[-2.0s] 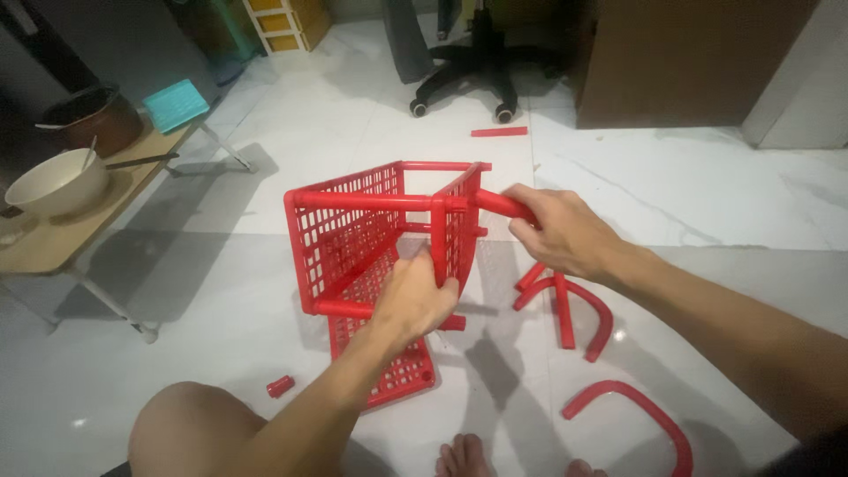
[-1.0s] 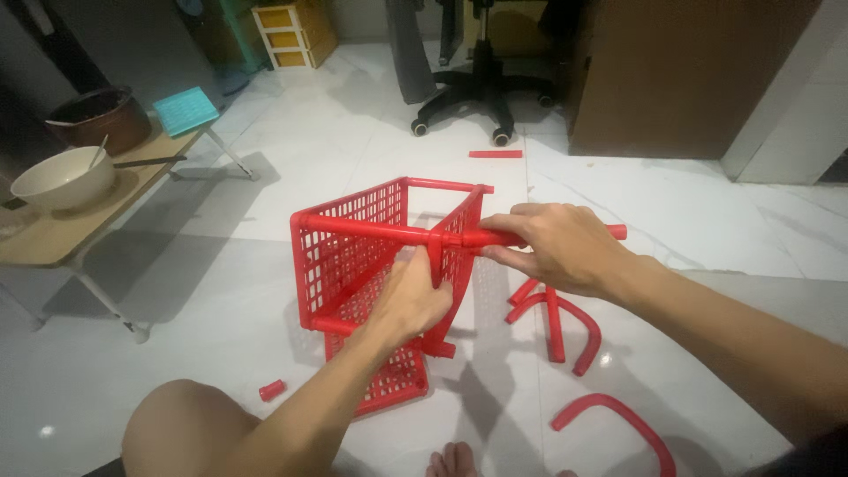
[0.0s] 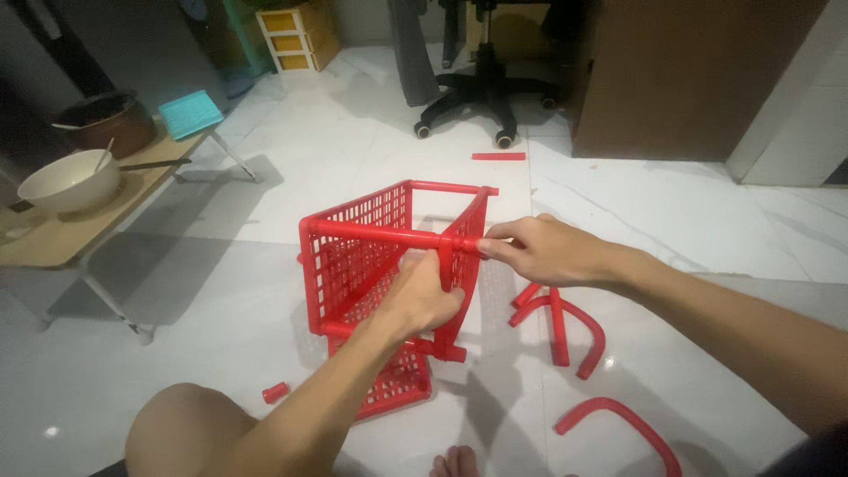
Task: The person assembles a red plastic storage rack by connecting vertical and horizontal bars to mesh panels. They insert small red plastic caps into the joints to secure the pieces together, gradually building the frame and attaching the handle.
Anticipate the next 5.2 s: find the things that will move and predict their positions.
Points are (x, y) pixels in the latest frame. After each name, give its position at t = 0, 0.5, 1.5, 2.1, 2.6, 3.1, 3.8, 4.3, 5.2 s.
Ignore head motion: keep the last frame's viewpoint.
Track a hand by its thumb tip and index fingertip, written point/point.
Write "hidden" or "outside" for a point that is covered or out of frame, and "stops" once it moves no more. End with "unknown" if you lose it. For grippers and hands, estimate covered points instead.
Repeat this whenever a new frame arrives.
red plastic rack frame with mesh panels: (395, 265) (398, 265) (401, 263) (406, 263) (411, 261) (407, 250) (414, 221) (406, 204) (410, 186)
straight red plastic tube: (541, 254) (548, 254) (546, 257) (550, 256) (558, 251) (552, 236) (561, 168) (558, 140) (569, 120)
straight red plastic tube: (558, 327) (558, 327) (558, 327) (558, 327) (558, 327) (558, 327) (558, 327) (547, 325) (572, 259)
left hand: (455, 292)/(447, 270) (452, 291)/(444, 274) (452, 293)/(445, 274) (457, 291)/(454, 271) (477, 352)/(457, 339) (473, 346)/(456, 331) (485, 290)/(457, 284) (482, 273)/(451, 275) (493, 245)/(467, 258)
right hand: (480, 248)/(491, 250) (481, 259)/(499, 245) (476, 248)/(497, 266) (479, 244)/(493, 259) (496, 246)/(518, 254) (606, 232)/(585, 259) (565, 377)/(551, 364) (557, 379)/(534, 354) (514, 264)/(512, 244)

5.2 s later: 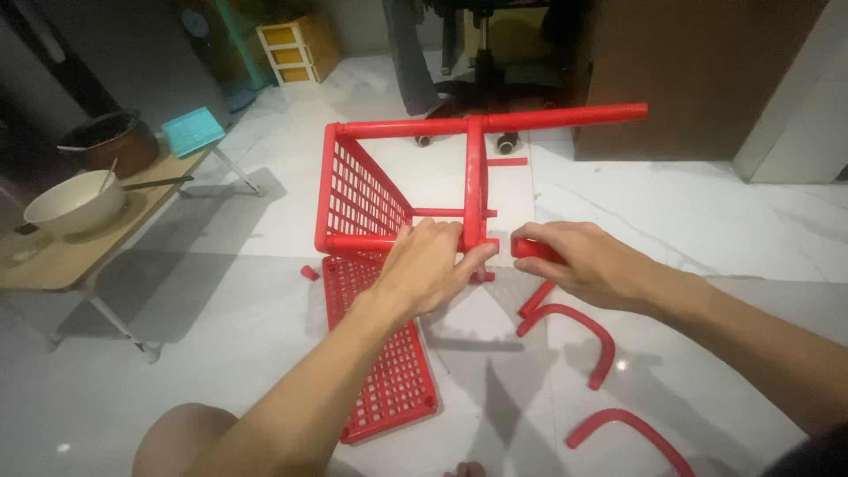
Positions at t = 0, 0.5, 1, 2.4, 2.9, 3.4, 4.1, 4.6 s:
red plastic rack frame with mesh panels: (408, 191) (404, 196) (405, 198) (407, 215) (412, 214) (409, 209) (410, 201) (412, 201)
straight red plastic tube: (567, 118) (568, 125) (567, 129) (585, 151) (591, 150) (586, 142) (570, 135) (571, 133)
straight red plastic tube: (576, 258) (587, 263) (583, 265) (539, 295) (548, 292) (558, 286) (563, 276) (572, 282)
left hand: (495, 248)/(469, 262) (493, 255)/(462, 260) (493, 258)/(466, 265) (485, 281)/(469, 282) (489, 284)/(473, 280) (487, 274)/(474, 281) (482, 256)/(469, 258) (476, 255)/(463, 264)
right hand: (517, 266)/(514, 247) (502, 275)/(509, 257) (503, 275)/(515, 264) (495, 274)/(520, 312) (499, 307)/(508, 293) (497, 285)/(507, 286) (505, 268)/(518, 264) (499, 263)/(514, 273)

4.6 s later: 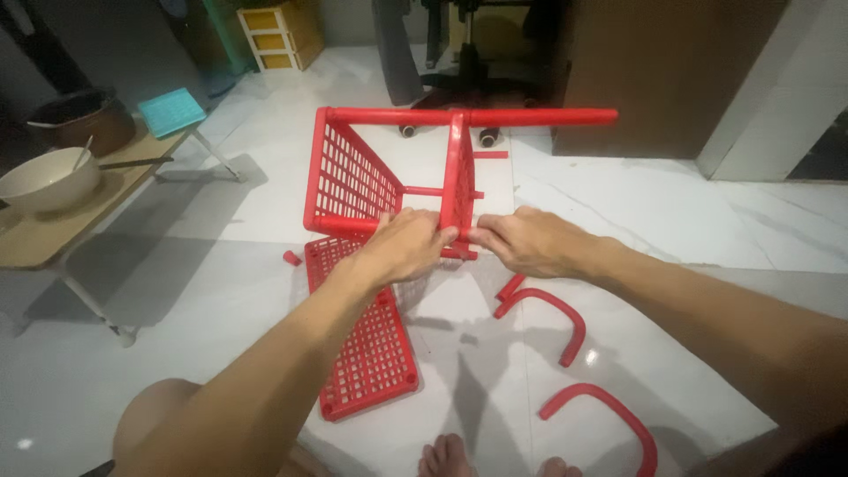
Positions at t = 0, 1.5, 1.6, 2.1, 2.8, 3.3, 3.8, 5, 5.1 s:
red plastic rack frame with mesh panels: (392, 178) (394, 184) (394, 184) (395, 183) (392, 225) (384, 230) (381, 245) (413, 248) (412, 249)
straight red plastic tube: (543, 117) (542, 130) (541, 130) (544, 125) (532, 174) (515, 201) (507, 233) (517, 271) (516, 270)
straight red plastic tube: (537, 245) (535, 255) (534, 254) (537, 250) (521, 294) (510, 309) (500, 330) (534, 330) (533, 329)
left hand: (453, 231)/(441, 241) (456, 246)/(442, 249) (455, 246)/(441, 251) (458, 242)/(450, 248) (456, 284)/(448, 269) (452, 299)/(427, 290) (446, 316)/(420, 319) (451, 262)/(434, 294) (449, 262)/(432, 294)
right hand: (474, 238)/(488, 250) (484, 238)/(518, 270) (488, 244)/(514, 271) (490, 233)/(510, 270) (551, 264)/(558, 292) (565, 285)/(564, 305) (555, 238)/(533, 269) (530, 254)/(526, 268) (528, 254)/(525, 268)

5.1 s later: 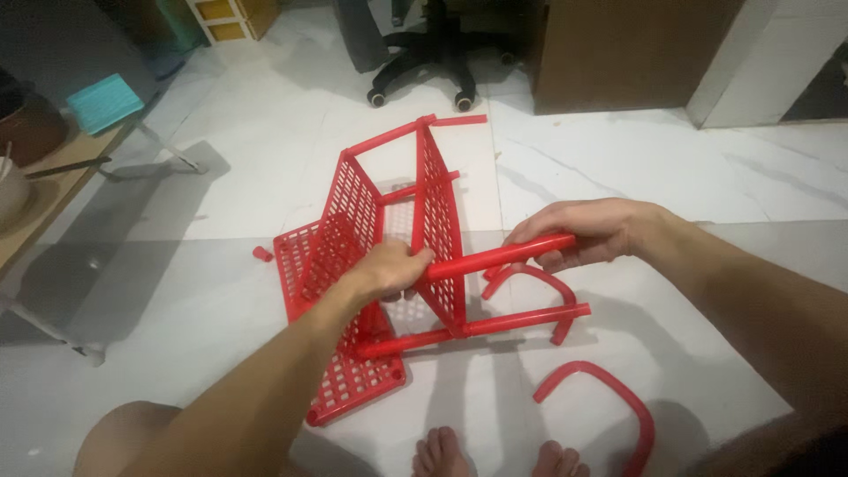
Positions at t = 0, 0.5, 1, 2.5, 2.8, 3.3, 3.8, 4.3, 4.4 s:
red plastic rack frame with mesh panels: (387, 241) (379, 245) (376, 246) (408, 181) (410, 211) (385, 223) (378, 219) (385, 195) (390, 194)
straight red plastic tube: (502, 256) (485, 240) (466, 243) hidden (265, 383) (256, 360) (248, 338) (244, 315) (249, 314)
straight red plastic tube: (525, 318) (522, 304) (526, 304) (351, 356) (336, 388) (326, 401) (327, 404) (319, 370) (322, 368)
straight red plastic tube: (496, 270) (496, 270) (496, 270) (496, 270) (496, 270) (496, 270) (496, 270) (496, 270) (504, 238)
left hand: (429, 251)/(415, 286) (415, 239)/(404, 259) (401, 232)/(391, 247) (328, 268)/(343, 245) (320, 265)/(324, 249) (407, 232)/(400, 207) (406, 209)/(419, 195) (396, 204)/(412, 189) (398, 209)/(412, 194)
right hand: (514, 237)/(512, 252) (501, 213)/(497, 231) (491, 212)/(478, 231) (568, 136)/(558, 152) (549, 138)/(537, 150) (499, 153)/(487, 168) (538, 212)/(531, 219) (505, 280)/(489, 272) (510, 287)/(489, 278)

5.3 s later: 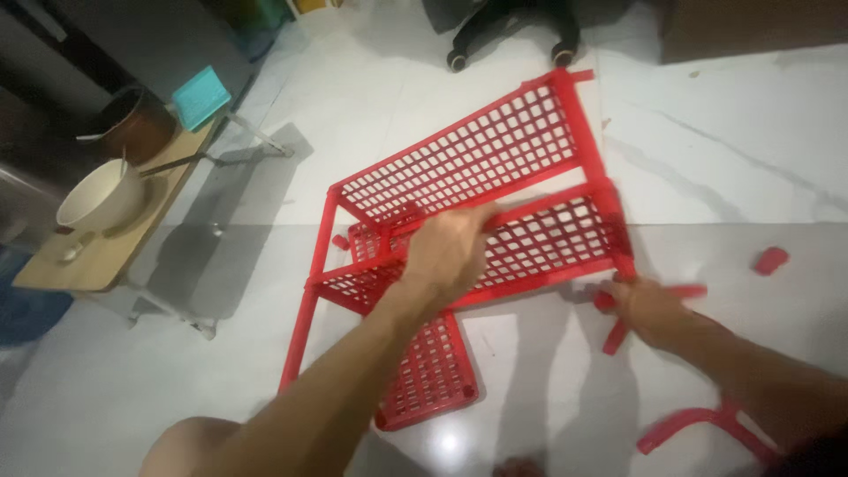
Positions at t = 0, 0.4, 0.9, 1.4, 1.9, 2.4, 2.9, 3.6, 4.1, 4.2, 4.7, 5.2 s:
red plastic rack frame with mesh panels: (461, 205) (466, 203) (463, 212) (451, 212) (446, 214) (446, 218) (444, 222) (447, 219) (452, 224) (451, 227) (448, 235) (444, 234)
straight red plastic tube: (297, 344) hidden hidden hidden (319, 376) (320, 378) (318, 382) (318, 390) hidden hidden hidden hidden
straight red plastic tube: (400, 404) (407, 404) (418, 430) (413, 426) (413, 434) (414, 443) (412, 450) (413, 460) (429, 453) (428, 455) (426, 463) (424, 463)
straight red plastic tube: (649, 295) (651, 306) (716, 289) (697, 265) (682, 258) (693, 260) (690, 266) (699, 267) (700, 258) (698, 267) (705, 285) (695, 272)
left hand: (477, 227)/(494, 212) (476, 203)/(484, 180) (480, 214)/(491, 178) (480, 215)/(495, 182) (502, 205)/(500, 187) (503, 207)/(500, 188) (509, 212)/(502, 195) (512, 208)/(506, 198) (500, 211)/(500, 193) (496, 212)/(499, 195) (503, 217)/(507, 199) (493, 215)/(505, 190)
right hand: (605, 305)/(601, 289) (605, 291)/(603, 265) (628, 202)/(624, 172) (614, 183)/(615, 157) (613, 166)/(621, 169) (627, 145)/(607, 193) (622, 152)/(605, 205) (622, 143)/(624, 185) (618, 121)/(592, 173) (602, 136)/(594, 192) (612, 156)/(634, 215) (619, 143)/(586, 199)

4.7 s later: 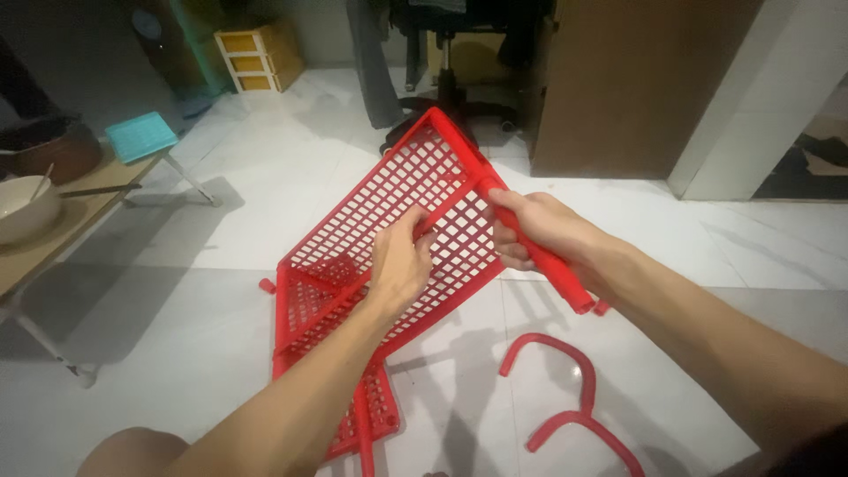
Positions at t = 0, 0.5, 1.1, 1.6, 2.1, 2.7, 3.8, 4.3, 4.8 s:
red plastic rack frame with mesh panels: (391, 245) (389, 243) (399, 244) (424, 281) (440, 266) (412, 269) (388, 268) (387, 273) (377, 267)
straight red plastic tube: hidden hidden (217, 266) (268, 237) (283, 214) (330, 187) (350, 187) (357, 191) (349, 186)
straight red plastic tube: (363, 427) (362, 425) (275, 314) (275, 310) (295, 282) (321, 247) (338, 235) hidden hidden
straight red plastic tube: (535, 248) (532, 244) (432, 350) (357, 355) (345, 262) (260, 220) (257, 272) (253, 267) (237, 252)
curved red plastic handle: (599, 428) (599, 428) (599, 428) (599, 428) (599, 428) (599, 428) (585, 422) (575, 418) (547, 310)
left hand: (430, 233)/(433, 222) (424, 231)/(432, 215) (397, 251)/(410, 247) (385, 273)/(398, 262) (368, 224)/(380, 216) (479, 255)/(467, 218) (461, 283)/(447, 263) (457, 283)/(436, 253) (449, 268)/(434, 241)
right hand: (494, 191)/(506, 224) (497, 185)/(481, 217) (528, 217)/(538, 224) (535, 245)/(547, 244) (536, 233)/(545, 249) (485, 249)/(495, 271) (558, 425)/(539, 404) (549, 409)/(548, 407) (516, 296)/(510, 283)

